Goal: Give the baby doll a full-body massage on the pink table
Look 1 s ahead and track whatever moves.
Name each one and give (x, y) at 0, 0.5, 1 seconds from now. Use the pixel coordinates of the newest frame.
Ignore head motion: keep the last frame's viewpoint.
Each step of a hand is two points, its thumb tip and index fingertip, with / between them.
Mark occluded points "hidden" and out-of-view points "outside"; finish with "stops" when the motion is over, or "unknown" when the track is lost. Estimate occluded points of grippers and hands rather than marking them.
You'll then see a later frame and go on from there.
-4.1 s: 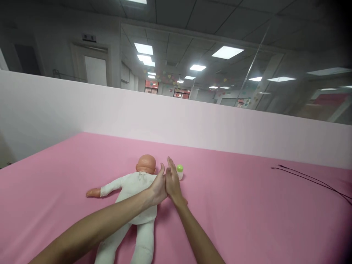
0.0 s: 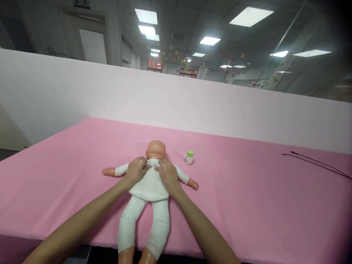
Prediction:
right hand: (158, 165)/(157, 167) (155, 174)/(153, 174) (153, 180)/(153, 186)

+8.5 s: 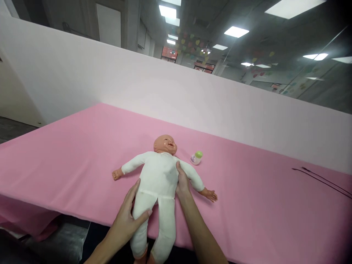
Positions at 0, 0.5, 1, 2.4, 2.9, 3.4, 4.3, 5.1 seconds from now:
baby doll with white cloth body: (158, 182) (158, 175) stops
left hand: (148, 206)/(139, 180) (149, 185)/(142, 170) (156, 184)/(155, 168) (178, 137)/(191, 136) unknown
right hand: (177, 159)/(170, 161) (175, 157)/(167, 162) (176, 176)/(174, 172) (170, 167)/(182, 146) unknown

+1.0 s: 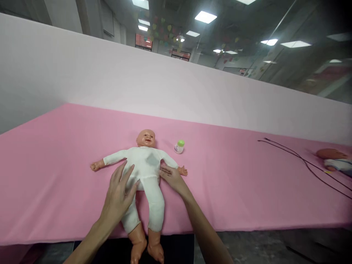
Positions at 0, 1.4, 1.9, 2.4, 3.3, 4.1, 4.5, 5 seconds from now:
left hand: (138, 181)/(135, 165) (154, 129)/(168, 126) unknown
right hand: (159, 168)/(157, 165) (148, 161)/(159, 138) unknown

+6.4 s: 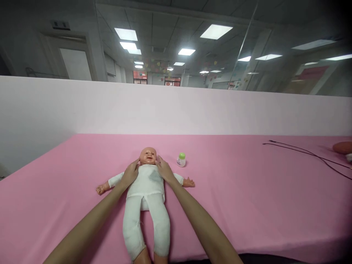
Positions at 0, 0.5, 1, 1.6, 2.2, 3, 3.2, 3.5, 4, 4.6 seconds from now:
left hand: (140, 163)/(142, 158) (123, 180)/(122, 175) (109, 180)/(107, 175) (136, 181)/(142, 179) (124, 170)/(121, 165) (121, 168)/(120, 169) (130, 177)/(135, 172) (127, 174)/(130, 170) (128, 176)/(132, 173) (118, 168)/(117, 168)
right hand: (155, 160)/(156, 154) (173, 176)/(174, 180) (183, 184)/(188, 183) (155, 183)/(150, 182) (165, 172)/(168, 166) (166, 171)/(170, 166) (164, 178)/(160, 174) (164, 178)/(162, 172) (165, 178)/(162, 172) (166, 171)/(169, 170)

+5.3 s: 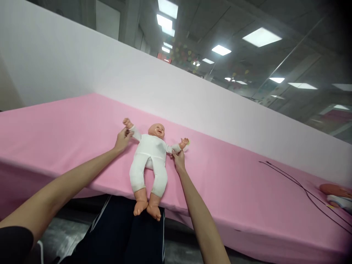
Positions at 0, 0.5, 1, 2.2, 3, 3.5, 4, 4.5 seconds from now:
left hand: (134, 132)/(134, 132) (142, 143)/(147, 141) (134, 131)/(133, 133) (142, 143)/(148, 142) (141, 141)/(146, 141) (135, 131)/(134, 131) (140, 138)/(137, 127) (124, 132)/(118, 131)
right hand: (172, 150)/(174, 147) (169, 155)/(163, 149) (178, 147)/(178, 148) (169, 156)/(161, 150) (169, 154)/(163, 148) (175, 146)/(175, 148) (168, 152)/(168, 146) (187, 153)/(190, 153)

